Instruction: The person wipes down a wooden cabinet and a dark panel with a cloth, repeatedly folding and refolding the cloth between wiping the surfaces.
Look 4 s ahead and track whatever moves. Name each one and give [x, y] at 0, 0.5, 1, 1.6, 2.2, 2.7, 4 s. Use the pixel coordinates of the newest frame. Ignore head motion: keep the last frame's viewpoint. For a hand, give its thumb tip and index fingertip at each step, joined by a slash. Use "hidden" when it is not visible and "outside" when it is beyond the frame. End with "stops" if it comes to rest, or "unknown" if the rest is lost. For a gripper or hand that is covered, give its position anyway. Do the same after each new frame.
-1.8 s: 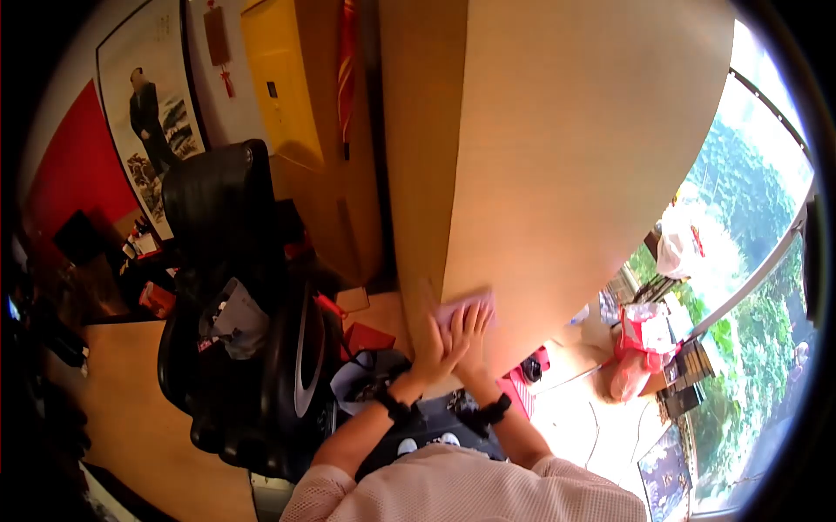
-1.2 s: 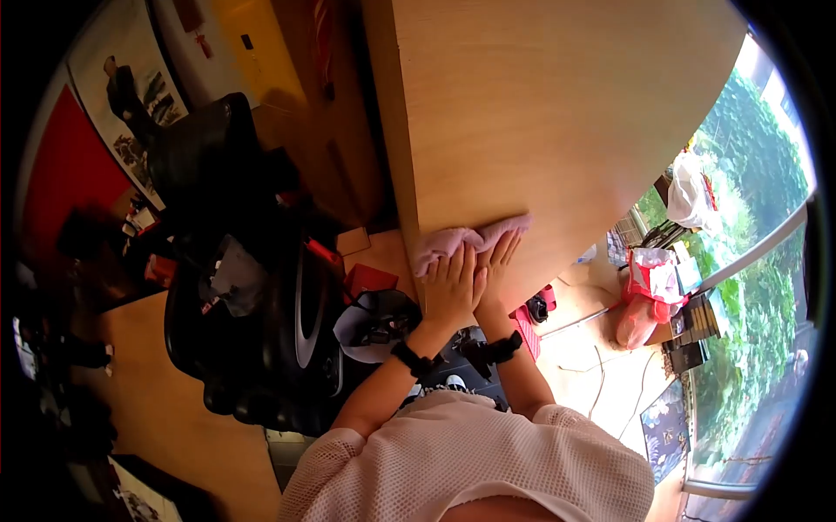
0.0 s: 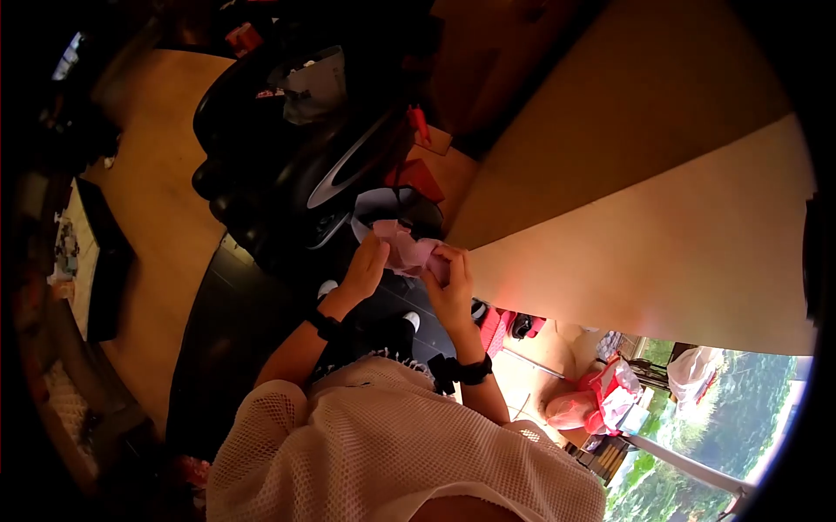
pink cloth: [409, 252] [282, 174] [306, 148] [357, 98] [352, 107] [362, 96] [279, 189]
left hand: [390, 244]/[395, 226] [273, 166]/[275, 165] [300, 169]/[301, 147] [350, 116]/[356, 99] [345, 127]/[349, 109] [354, 116]/[359, 98] [272, 192]/[278, 172]
right hand: [430, 268]/[438, 250] [296, 168]/[299, 155] [302, 165]/[312, 146] [352, 107]/[361, 93] [349, 118]/[355, 106] [355, 105]/[365, 92] [289, 184]/[293, 173]

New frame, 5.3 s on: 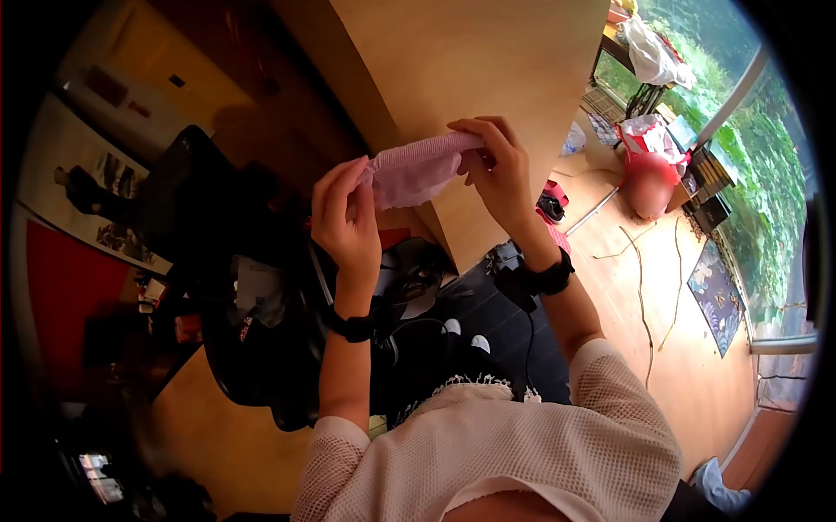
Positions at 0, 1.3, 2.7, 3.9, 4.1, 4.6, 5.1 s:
pink cloth: [418, 170] [425, 102] [486, 80] [509, 54] outside hidden outside
left hand: [367, 177]/[368, 159] [428, 148]/[370, 110] [524, 97]/[485, 67] [545, 76]/[503, 50] outside unknown
right hand: [471, 150]/[459, 126] [388, 134]/[396, 107] [476, 95]/[473, 63] [509, 65]/[508, 40] unknown

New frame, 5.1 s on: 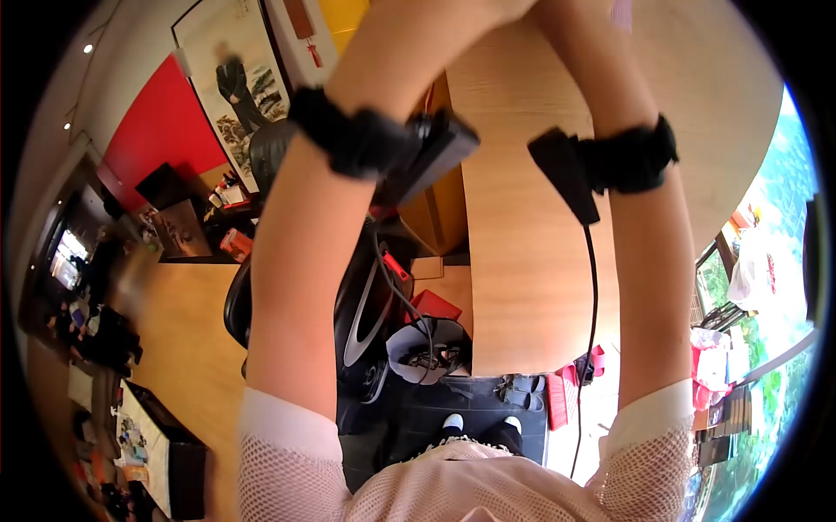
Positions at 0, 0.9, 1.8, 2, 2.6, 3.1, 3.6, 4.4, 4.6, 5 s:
pink cloth: [607, 46] [499, 124] [561, 191] [559, 277] [670, 196] [690, 220] [634, 282] [505, 289] [506, 247] [507, 317]

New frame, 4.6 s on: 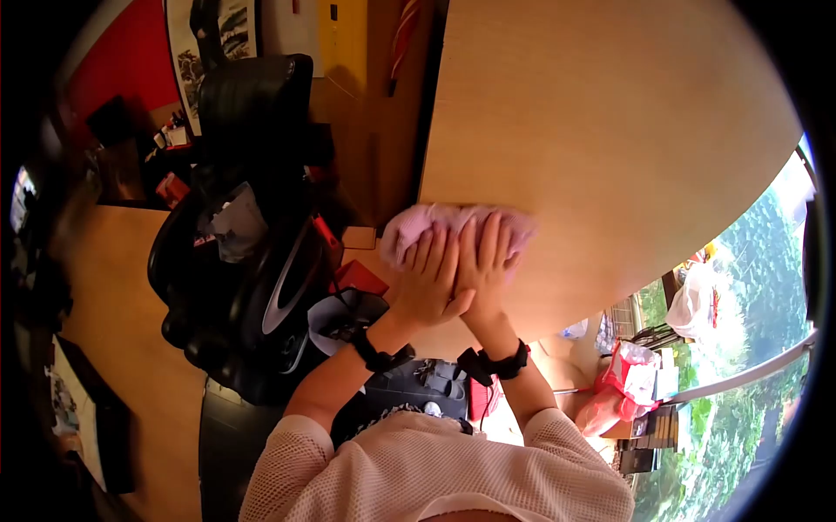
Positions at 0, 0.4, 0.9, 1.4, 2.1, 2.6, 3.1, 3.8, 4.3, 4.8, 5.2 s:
pink cloth: [457, 231] [441, 305] [477, 248] [445, 318] [512, 275] [542, 295] [564, 294] [533, 315] [421, 288] [448, 207] [458, 91]
left hand: [468, 294]/[447, 242] [451, 337]/[441, 308] [484, 301]/[483, 257] [449, 349]/[447, 322] [518, 310]/[522, 283] [548, 326]/[563, 300] [568, 325]/[572, 297] [511, 346]/[523, 322] [418, 330]/[413, 298] [437, 268]/[433, 212] [441, 153]/[418, 51]
right hand: [449, 261]/[460, 230] [438, 320]/[446, 300] [466, 265]/[502, 239] [437, 334]/[450, 313] [509, 283]/[528, 265] [538, 302]/[564, 288] [555, 294]/[579, 285] [520, 328]/[533, 312] [412, 308]/[409, 282] [415, 229]/[462, 204] [416, 140]/[493, 74]

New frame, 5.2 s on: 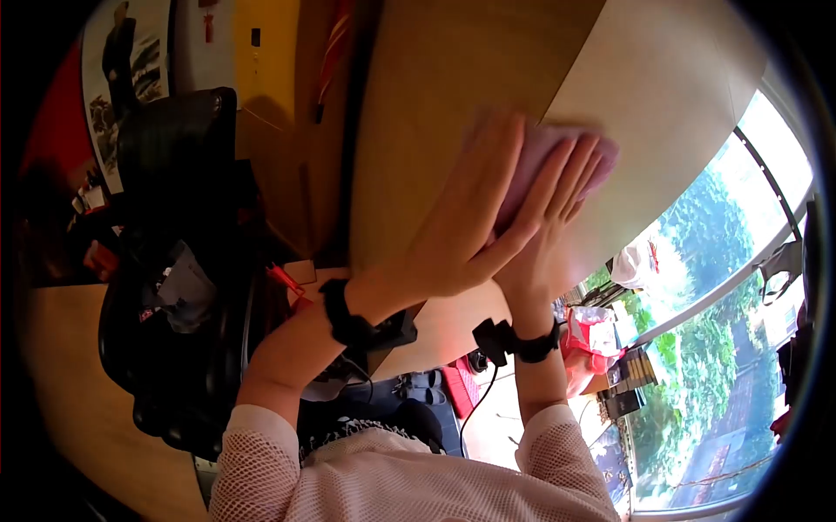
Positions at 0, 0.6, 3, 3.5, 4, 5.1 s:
pink cloth: [536, 163] [520, 186] hidden hidden [662, 220] [634, 201]
left hand: [527, 220]/[521, 129] [501, 229]/[499, 155] [635, 64]/[661, 7] unknown
right hand: [472, 199]/[555, 144] [476, 208]/[545, 168] [693, 47]/[726, 35] unknown

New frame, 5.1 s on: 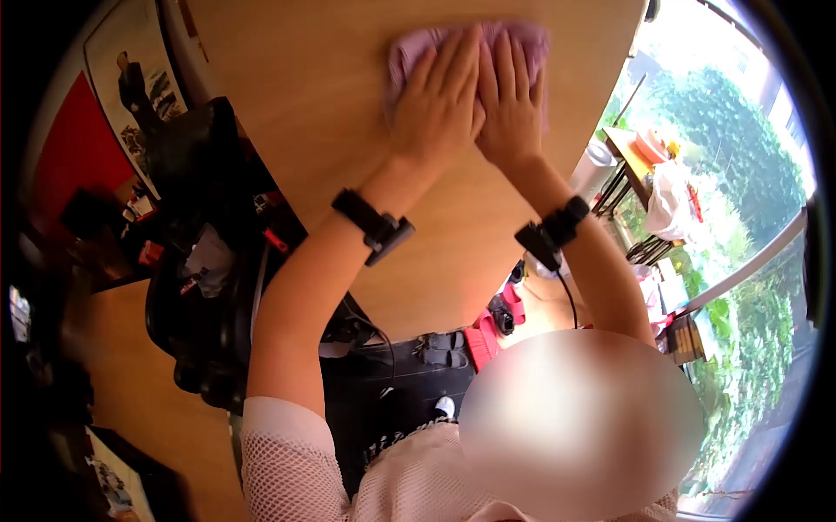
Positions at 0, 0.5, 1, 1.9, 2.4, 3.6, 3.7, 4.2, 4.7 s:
pink cloth: [468, 63] [413, 99] [255, 1] [344, 187] [345, 212] [360, 300] [356, 298] [368, 305] [352, 302]
left hand: [477, 96]/[475, 43] [405, 132]/[409, 80] unknown
right hand: [467, 92]/[475, 44] [404, 131]/[420, 81] unknown

